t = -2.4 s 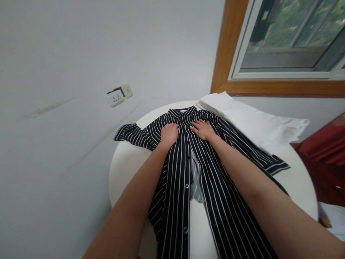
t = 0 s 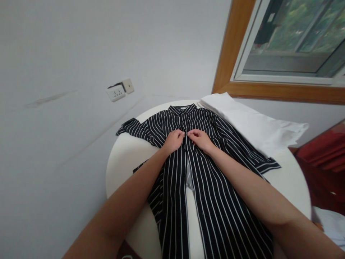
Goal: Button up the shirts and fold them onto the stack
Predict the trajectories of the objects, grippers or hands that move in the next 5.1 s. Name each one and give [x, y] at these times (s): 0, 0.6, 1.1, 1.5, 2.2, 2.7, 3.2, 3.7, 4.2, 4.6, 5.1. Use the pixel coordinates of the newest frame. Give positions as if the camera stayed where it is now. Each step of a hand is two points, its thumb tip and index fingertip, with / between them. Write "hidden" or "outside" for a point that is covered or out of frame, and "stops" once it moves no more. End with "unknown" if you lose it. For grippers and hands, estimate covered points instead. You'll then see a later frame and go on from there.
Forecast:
black shirt with white stripes: [199, 164] [199, 165] [199, 164] [199, 164] [199, 164] [198, 159] [195, 155] stops
left hand: [183, 133]/[183, 138] [182, 134]/[183, 139] [184, 133]/[184, 138] [184, 132]/[184, 137] [177, 132]/[177, 130] [174, 132]/[174, 126] [180, 136]/[176, 129] [180, 135]/[181, 135] [183, 139]/[181, 139] [182, 141]/[178, 143] [186, 139]/[183, 143]
right hand: [188, 135]/[187, 136] [185, 136]/[186, 136] [186, 137]/[186, 137] [185, 133]/[187, 137] [193, 131]/[193, 133] [190, 129]/[193, 124] [192, 125]/[192, 122] [184, 141]/[186, 137] [189, 142]/[190, 142] [188, 135]/[189, 136] [187, 137]/[187, 136]

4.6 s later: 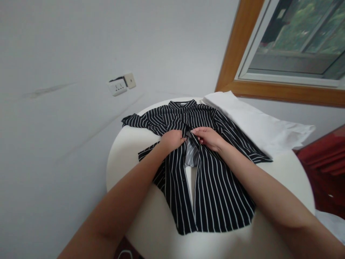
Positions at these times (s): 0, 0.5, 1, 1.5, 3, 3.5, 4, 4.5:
left hand: [185, 139]/[181, 140] [189, 137]/[186, 141] [187, 140]/[186, 142] [187, 139]/[186, 141] [187, 139]/[187, 140] [190, 135]/[185, 141] [189, 135]/[186, 139] [188, 131]/[187, 135]

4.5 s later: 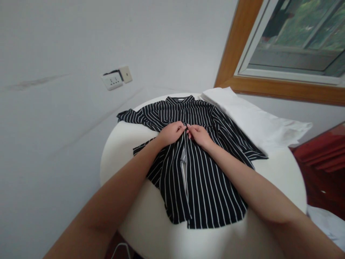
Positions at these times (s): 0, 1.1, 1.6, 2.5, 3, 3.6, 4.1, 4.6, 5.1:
black shirt with white stripes: [194, 151] [195, 145] [194, 152] [190, 139] stops
left hand: [185, 128]/[183, 132] [178, 128]/[178, 126] [182, 139]/[177, 138] [188, 126]/[185, 130] [189, 127]/[187, 131] [189, 128]/[189, 131] [188, 129]/[187, 132] stops
right hand: [188, 125]/[187, 134] [195, 130]/[190, 121] [190, 143]/[194, 142] [191, 130]/[190, 131] [192, 125]/[194, 130] [192, 125]/[191, 130] [190, 127]/[191, 131] [189, 125]/[192, 133] [189, 125]/[193, 134]

